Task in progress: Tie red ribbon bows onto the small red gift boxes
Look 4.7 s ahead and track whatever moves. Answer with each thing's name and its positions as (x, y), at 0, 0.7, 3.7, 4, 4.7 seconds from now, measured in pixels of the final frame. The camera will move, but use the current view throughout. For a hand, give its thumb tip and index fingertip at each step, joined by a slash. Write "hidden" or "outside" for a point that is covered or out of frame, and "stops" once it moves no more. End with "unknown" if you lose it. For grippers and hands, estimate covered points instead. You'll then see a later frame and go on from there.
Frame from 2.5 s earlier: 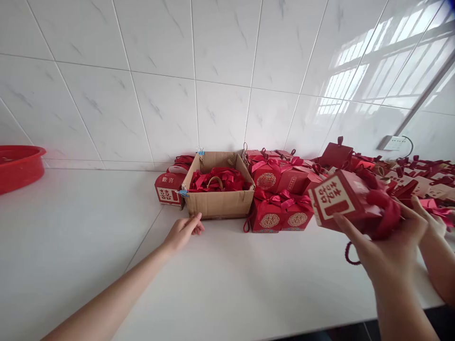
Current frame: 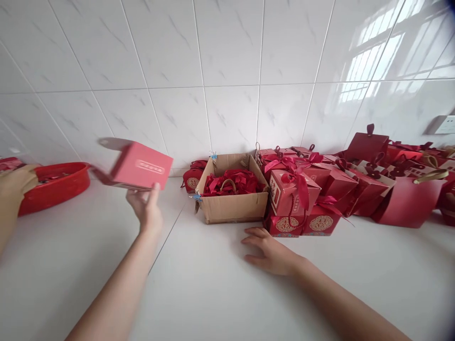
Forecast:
red gift box with rounded flaps: (140, 167) (235, 257) stops
left hand: (155, 185)/(143, 183) (219, 298)/(215, 261) (189, 278)/(172, 274) (203, 245)/(198, 246) (236, 270)/(247, 273)
right hand: (249, 260)/(242, 244) (256, 246)/(247, 252) unknown

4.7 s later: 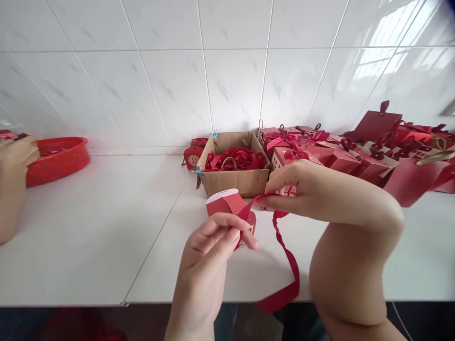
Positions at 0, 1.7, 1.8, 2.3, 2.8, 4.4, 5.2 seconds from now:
red gift box with rounded flaps: (231, 214) (218, 216) (216, 216) (216, 217) (213, 218) (222, 229) (223, 235)
red satin ribbon: (286, 248) (258, 244) (260, 243) (261, 243) (255, 240) (252, 198) (247, 233)
left hand: (238, 231)/(249, 233) (228, 217)/(217, 207) (228, 216)/(219, 206) (229, 214)/(225, 208) (226, 217)/(229, 207) (199, 210)/(195, 208) (197, 217)/(187, 209)
right hand: (263, 201)/(283, 216) (253, 210)/(274, 214) (254, 208)/(272, 211) (247, 209)/(261, 206) (242, 211)/(258, 210) (256, 146)/(253, 169) (225, 213)/(233, 214)

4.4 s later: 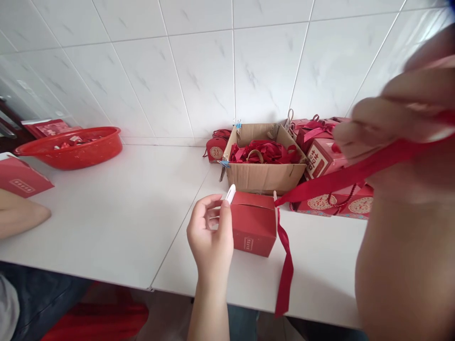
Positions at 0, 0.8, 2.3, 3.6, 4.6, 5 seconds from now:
red gift box with rounded flaps: (252, 224) (254, 231) (254, 233) (258, 229) stops
red satin ribbon: (313, 189) (285, 232) (279, 233) (254, 204) (256, 206) (259, 208)
left hand: (228, 200)/(222, 198) (224, 207)/(214, 198) (231, 200)/(229, 203) (201, 200)/(192, 192) (231, 202)/(220, 229) (226, 208)/(216, 229)
right hand: (333, 115)/(314, 150) (257, 207)/(267, 209) (244, 209)/(251, 215) (290, 211)/(281, 209) (294, 200)/(297, 195) (295, 207)/(302, 208)

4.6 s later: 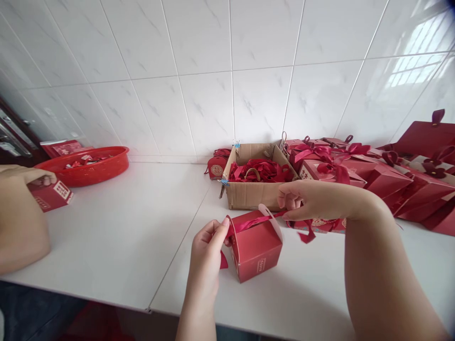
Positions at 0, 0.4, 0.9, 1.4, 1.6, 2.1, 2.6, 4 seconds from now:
red gift box with rounded flaps: (255, 246) (257, 246) (259, 248) (266, 249) (276, 247) (270, 239) (267, 233) (269, 226)
red satin ribbon: (253, 223) (255, 225) (256, 227) (269, 221) (279, 219) (269, 219) (265, 213) (269, 206)
left hand: (230, 219)/(220, 245) (226, 225)/(216, 244) (218, 227)/(215, 224) (258, 190)/(265, 202) (261, 202)/(281, 198) (258, 173)/(254, 186) (253, 158)/(242, 175) (262, 145)/(270, 153)
right hand: (287, 217)/(290, 213) (288, 224)/(295, 224) (292, 219)/(311, 212) (310, 209)/(305, 214) (325, 199)/(303, 214) (314, 199)/(293, 202) (306, 156)/(304, 148) (318, 134)/(318, 140)

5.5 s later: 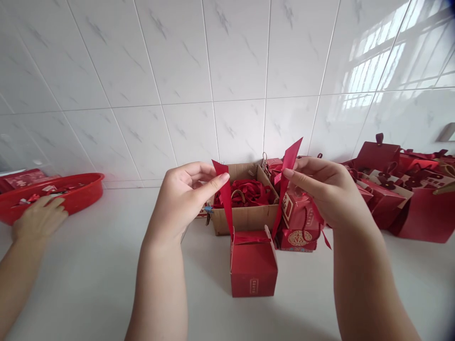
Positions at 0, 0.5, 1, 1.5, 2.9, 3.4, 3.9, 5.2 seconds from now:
red satin ribbon: (251, 241) (251, 241) (251, 240) (251, 240) (250, 240) (250, 240) (250, 239) (256, 193)
left hand: (231, 176)/(224, 181) (230, 171)/(227, 181) (227, 168)/(225, 180) (228, 167)/(224, 181) (224, 167)/(222, 178) (226, 166)/(224, 178) (260, 174)/(253, 183) (262, 191)/(259, 185)
right hand: (286, 171)/(288, 177) (288, 168)/(294, 180) (282, 169)/(289, 180) (283, 168)/(291, 180) (281, 171)/(289, 182) (281, 170)/(288, 183) (266, 177)/(262, 177) (267, 175)/(266, 182)

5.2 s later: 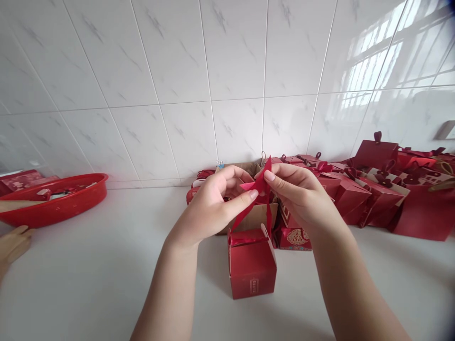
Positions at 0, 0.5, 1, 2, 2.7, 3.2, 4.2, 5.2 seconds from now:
red gift box with rounded flaps: (252, 265) (252, 265) (252, 265) (254, 280) (247, 271) (239, 268) outside (268, 337)
red satin ribbon: (255, 192) (252, 197) (251, 197) (250, 201) (248, 240) (240, 247) (267, 313) (266, 299)
left hand: (260, 191)/(257, 185) (249, 193)/(254, 197) (248, 190)/(246, 188) (229, 197)/(229, 190) (194, 257)/(192, 266) (178, 277)/(174, 287) (253, 315)/(236, 293) (255, 307)/(234, 310)
right hand: (265, 174)/(264, 181) (263, 193)/(258, 204) (263, 199)/(251, 204) (269, 195)/(263, 198) (311, 255)/(310, 261) (336, 277)/(342, 288) (332, 219)/(333, 228) (296, 292)/(286, 270)

